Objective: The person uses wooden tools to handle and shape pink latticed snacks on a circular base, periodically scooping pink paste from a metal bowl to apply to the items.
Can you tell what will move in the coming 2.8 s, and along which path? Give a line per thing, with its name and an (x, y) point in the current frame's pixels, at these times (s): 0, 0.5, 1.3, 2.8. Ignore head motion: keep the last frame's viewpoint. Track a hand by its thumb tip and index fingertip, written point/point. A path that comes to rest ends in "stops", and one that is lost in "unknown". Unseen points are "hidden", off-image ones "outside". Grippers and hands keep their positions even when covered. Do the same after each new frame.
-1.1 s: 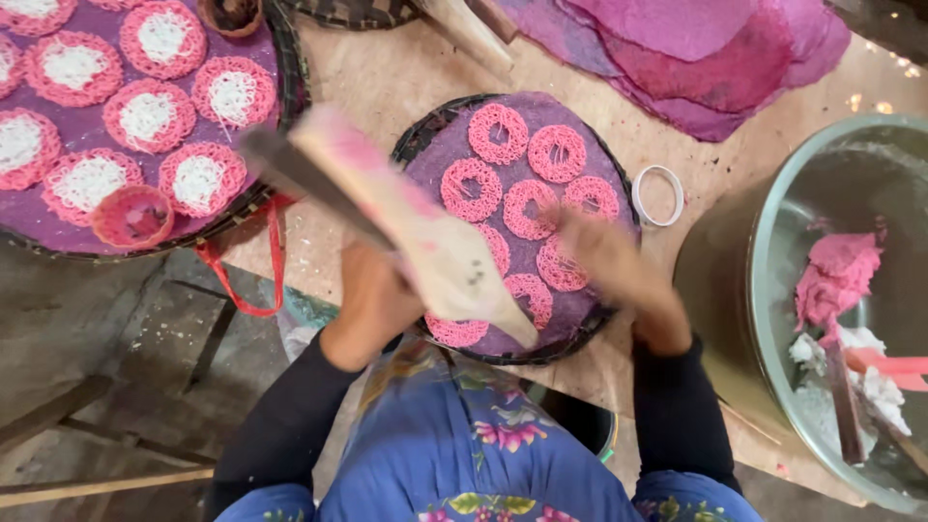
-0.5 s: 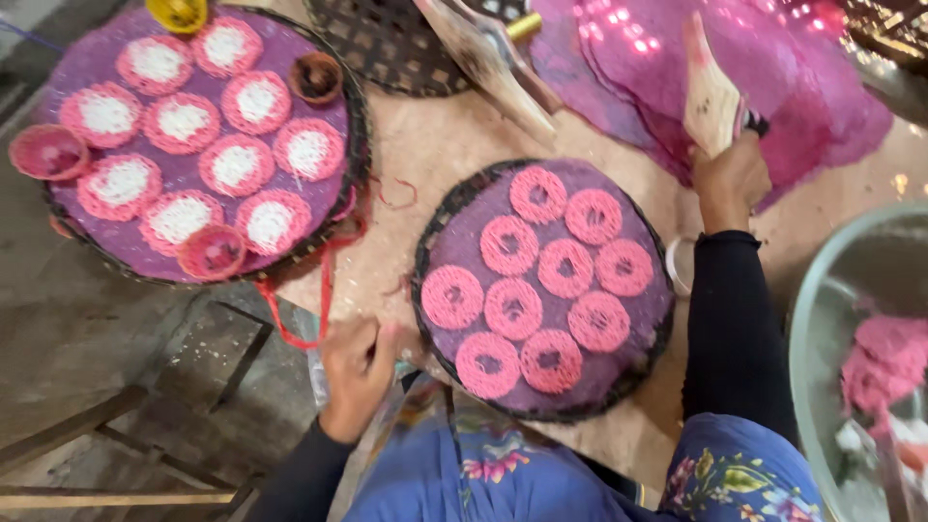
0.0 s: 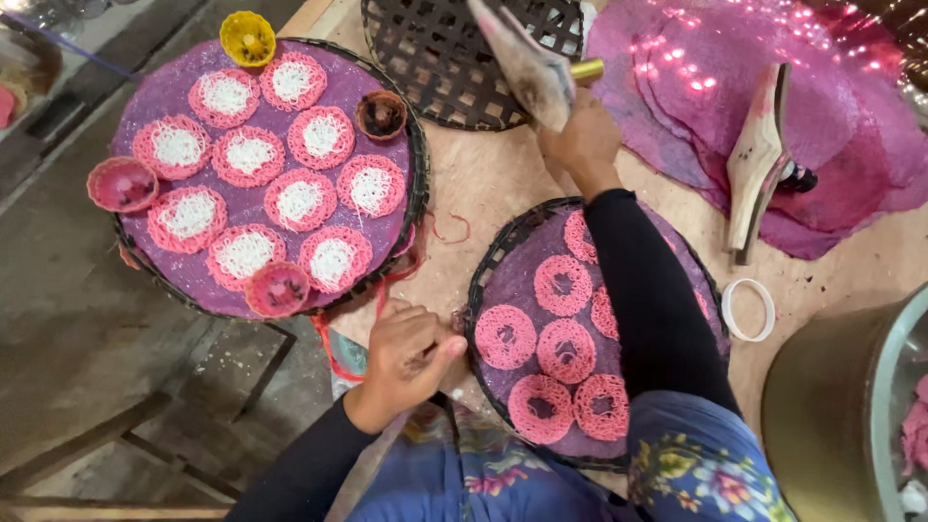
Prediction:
stained wooden dough press with brass nozzle: (532, 70) (599, 338) (582, 388) (652, 394)
left hand: (459, 338)/(445, 333) (447, 189)/(523, 154) (468, 252)/(492, 297) (556, 257)/(569, 301)
right hand: (525, 119)/(578, 71) (691, 431)/(645, 414) (644, 425)/(648, 452) (711, 432)/(720, 488)

